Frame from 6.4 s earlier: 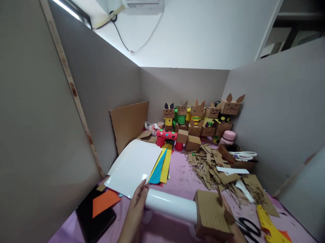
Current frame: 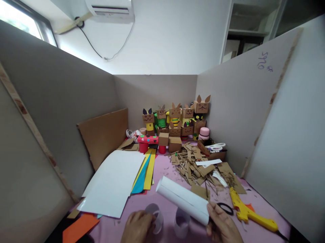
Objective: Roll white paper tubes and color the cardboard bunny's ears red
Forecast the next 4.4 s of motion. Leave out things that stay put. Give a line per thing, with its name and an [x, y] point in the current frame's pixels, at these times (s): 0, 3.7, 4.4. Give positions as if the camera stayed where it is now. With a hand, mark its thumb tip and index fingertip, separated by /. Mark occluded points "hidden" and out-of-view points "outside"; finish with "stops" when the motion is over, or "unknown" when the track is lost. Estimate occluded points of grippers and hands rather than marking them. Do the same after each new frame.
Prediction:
white paper tube: [183, 200] [168, 234] [167, 230]
translucent plastic cup: [154, 218] [159, 177] [159, 177]
left hand: [155, 222]/[158, 224] [173, 225]/[167, 224] [169, 220]/[167, 224]
right hand: [205, 205]/[205, 208] [181, 239]/outside [181, 236]/outside

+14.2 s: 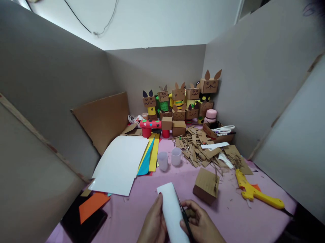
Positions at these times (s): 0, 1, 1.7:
white paper tube: [173, 213] [179, 219] [173, 220]
black-handled scissors: [185, 217] [194, 211] [209, 226]
left hand: [165, 193]/[173, 194] [179, 211]/[185, 205] [180, 211]/[179, 221]
right hand: [179, 223]/[181, 208] [182, 216]/[188, 197] outside/[204, 228]

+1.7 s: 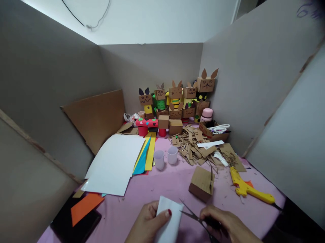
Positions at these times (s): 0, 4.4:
white paper tube: [169, 220] [181, 228]
black-handled scissors: [204, 223] [200, 230]
left hand: [175, 210]/[174, 221] [183, 225]/[188, 242]
right hand: outside/[198, 226] outside

